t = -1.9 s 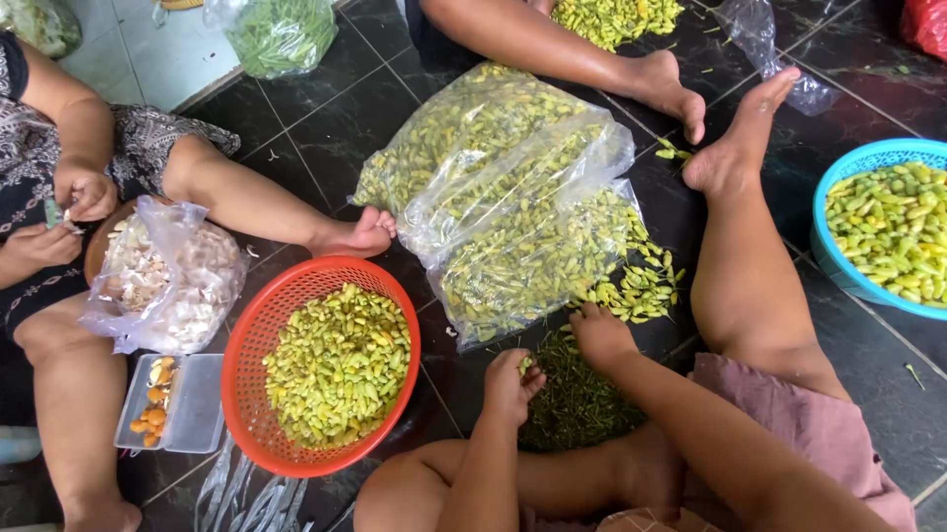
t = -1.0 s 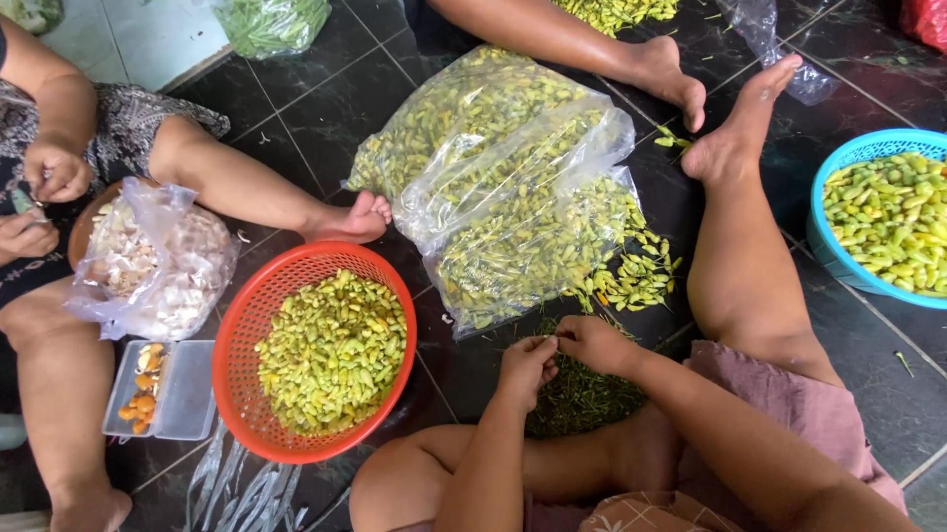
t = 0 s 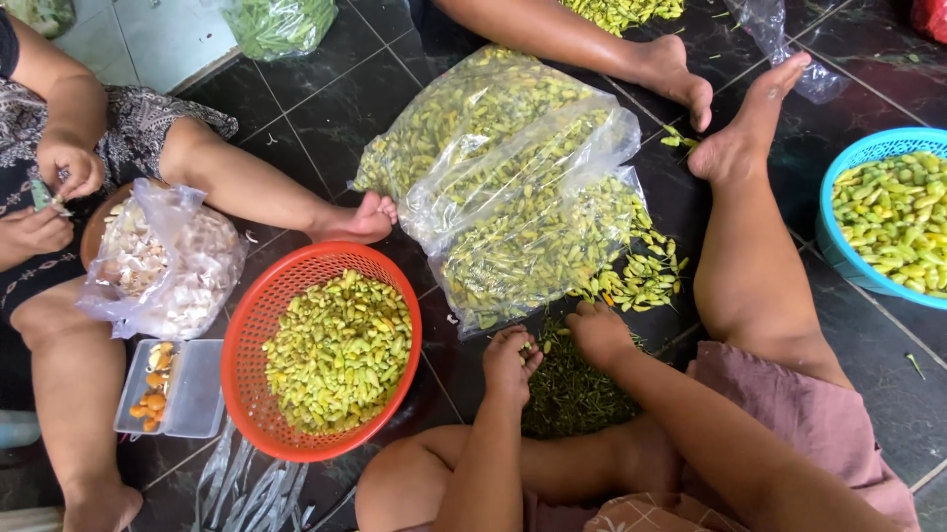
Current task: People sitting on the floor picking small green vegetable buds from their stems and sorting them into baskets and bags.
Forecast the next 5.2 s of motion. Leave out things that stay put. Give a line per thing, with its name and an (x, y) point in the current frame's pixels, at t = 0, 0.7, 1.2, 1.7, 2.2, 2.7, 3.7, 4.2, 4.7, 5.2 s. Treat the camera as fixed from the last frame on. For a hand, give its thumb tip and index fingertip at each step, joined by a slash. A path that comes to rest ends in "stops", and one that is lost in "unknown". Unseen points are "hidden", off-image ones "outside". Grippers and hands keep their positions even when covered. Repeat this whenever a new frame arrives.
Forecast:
handful of green chilies: (527, 352) (527, 348) (535, 358) (543, 367) (535, 356) (527, 345) (523, 344) (528, 346) (548, 364) (545, 355)
left hand: (520, 331)/(523, 330) (522, 331)/(521, 333) (540, 347)/(532, 347) (554, 347)/(555, 355) (552, 341)/(549, 343) (544, 335)/(545, 339) (539, 337)/(537, 339) (546, 337)/(547, 340) (554, 341)/(552, 343) (562, 349)/(557, 350)
right hand: (573, 332)/(577, 328) (559, 344)/(555, 335) (555, 342)/(554, 335) (577, 356)/(569, 358) (585, 316)/(596, 319) (572, 328)/(578, 330) (605, 315)/(614, 304) (561, 343)/(555, 345) (608, 302)/(616, 292) (564, 345)/(560, 347)

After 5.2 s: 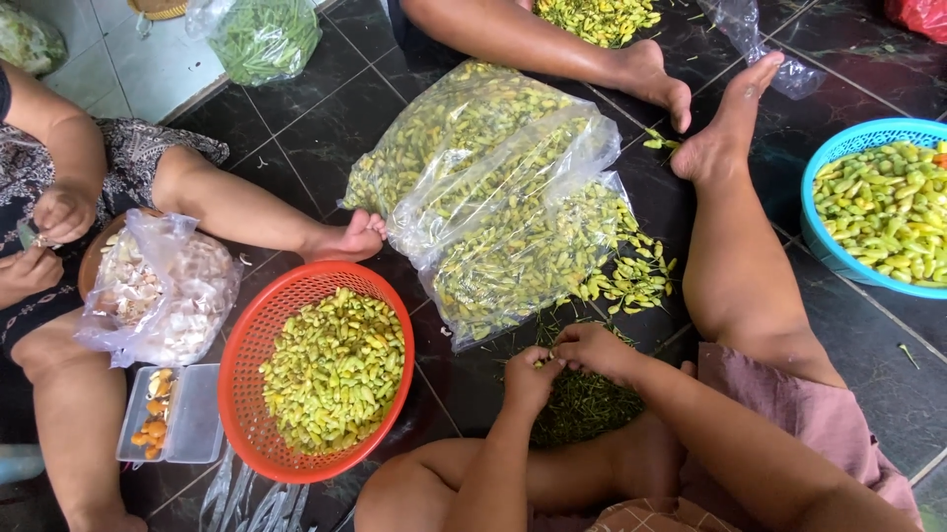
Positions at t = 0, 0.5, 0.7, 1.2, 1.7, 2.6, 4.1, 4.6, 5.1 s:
handful of green chilies: (542, 362) (550, 365) (546, 362) (537, 352) (539, 367) (539, 370) (386, 338) hidden hidden
left hand: (558, 356)/(554, 357) (570, 368)/(561, 366) (565, 366)/(561, 365) (550, 349)/(545, 350) (545, 350)/(543, 349) (538, 343)/(541, 354) (410, 327)/(397, 328) (526, 341)/(508, 334) (537, 348)/(540, 344)
right hand: (559, 352)/(556, 354) (617, 312)/(615, 306) (612, 320)/(613, 314) (578, 346)/(591, 349) (577, 332)/(575, 324) (558, 341)/(555, 351) (591, 308)/(588, 299) (562, 348)/(558, 349) (560, 333)/(561, 328)

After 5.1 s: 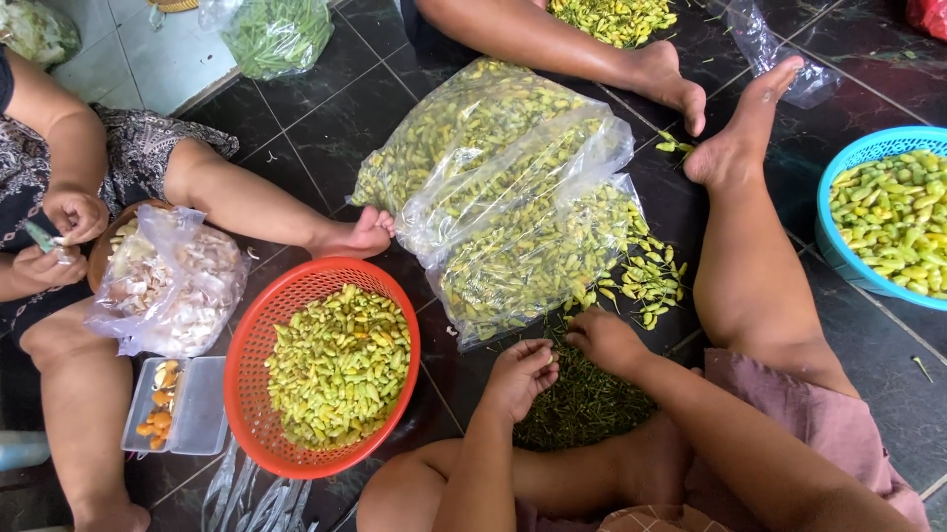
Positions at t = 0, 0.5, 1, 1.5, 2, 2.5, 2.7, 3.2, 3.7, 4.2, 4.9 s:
handful of green chilies: (552, 356) (544, 360) (552, 360) (561, 360) (551, 368) (541, 375) (539, 375) (542, 359) (547, 362) (558, 372) hidden
left hand: (546, 349)/(549, 346) (541, 349)/(542, 353) (557, 353)/(552, 352) (553, 353)/(554, 347) (546, 349)/(548, 355) (541, 346)/(545, 359) (545, 350)/(547, 357) (537, 345)/(544, 356) (570, 361)/(562, 356) (559, 356)/(566, 354) (551, 349)/(554, 357)
right hand: (570, 335)/(570, 330) (558, 361)/(558, 365) (575, 349)/(574, 356) (598, 319)/(616, 305) (560, 363)/(559, 361) (596, 313)/(587, 300) (600, 317)/(602, 310) (582, 346)/(572, 343) (571, 347)/(569, 349) (619, 314)/(621, 308) (570, 357)/(562, 359)

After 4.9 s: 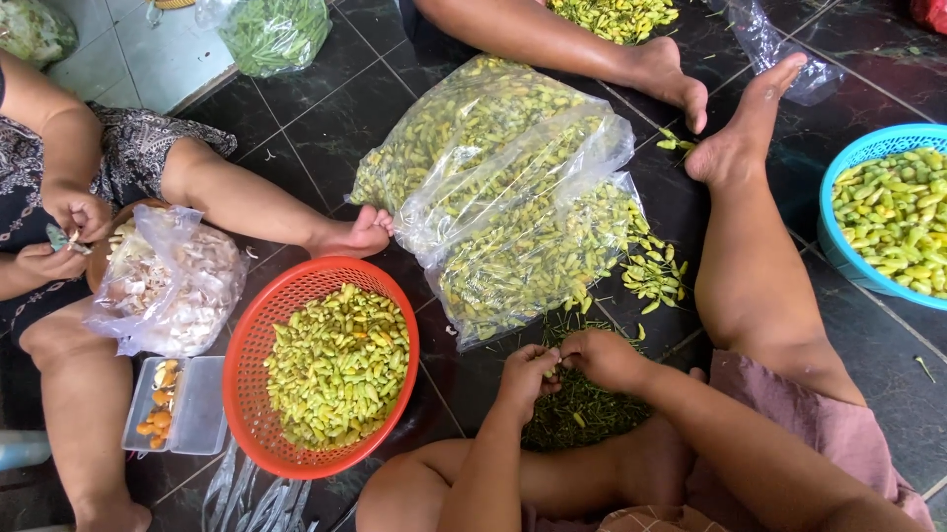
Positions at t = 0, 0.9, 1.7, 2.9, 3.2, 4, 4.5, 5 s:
handful of green chilies: hidden (529, 365) (537, 371) (551, 374) (545, 360) (353, 351) hidden hidden
left hand: (551, 348)/(554, 356) (519, 330)/(534, 344) (544, 344)/(541, 354) (559, 349)/(560, 349) (558, 350)/(556, 348) (376, 332)/(361, 330) (493, 335)/(484, 323) (573, 352)/(568, 348)
right hand: (570, 355)/(562, 357) (551, 359)/(559, 359) (573, 381)/(585, 384) (589, 342)/(593, 336) (572, 356)/(565, 357) (653, 306)/(660, 303) (598, 329)/(598, 321) (584, 349)/(588, 349)

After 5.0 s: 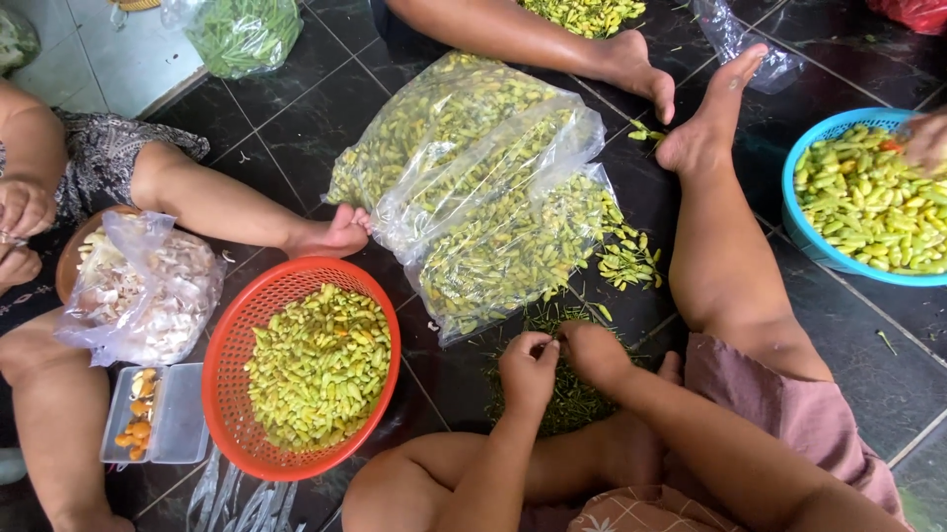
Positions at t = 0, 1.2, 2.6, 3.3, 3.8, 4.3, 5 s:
handful of green chilies: hidden (557, 356) (537, 361) (527, 346) (523, 365) (527, 364) (504, 363)
loose green chilies: (627, 260) (627, 260) (592, 293) (609, 291) stops
left hand: (550, 344)/(546, 340) (560, 361)/(564, 357) (549, 361)/(554, 355) (540, 341)/(539, 340) (524, 337)/(526, 351) (536, 347)/(536, 347) (504, 337)/(509, 344)
right hand: (562, 340)/(565, 341) (597, 312)/(600, 303) (608, 291)/(604, 288) (555, 339)/(553, 334) (561, 362)/(552, 365) (567, 331)/(566, 331) (559, 339)/(564, 336)

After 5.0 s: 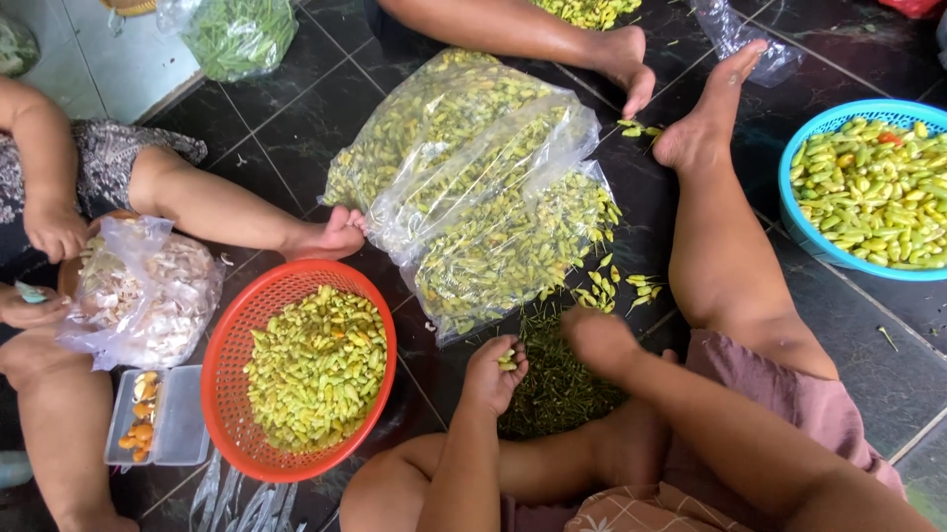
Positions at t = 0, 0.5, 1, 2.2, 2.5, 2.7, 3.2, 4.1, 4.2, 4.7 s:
left hand: (507, 333)/(512, 340) (529, 340)/(531, 344) (512, 336)/(516, 339) (514, 335)/(513, 341) (526, 336)/(524, 339) (527, 336)/(528, 337) (518, 331)/(519, 330) (522, 343)/(523, 330) (526, 340)/(526, 329) (517, 329)/(519, 338)
right hand: (562, 335)/(567, 331) (565, 328)/(570, 327) (564, 332)/(572, 334) (582, 310)/(590, 300) (565, 314)/(573, 309) (539, 340)/(542, 344) (547, 336)/(541, 340) (611, 278)/(627, 276) (601, 281)/(616, 276) (538, 346)/(529, 347)

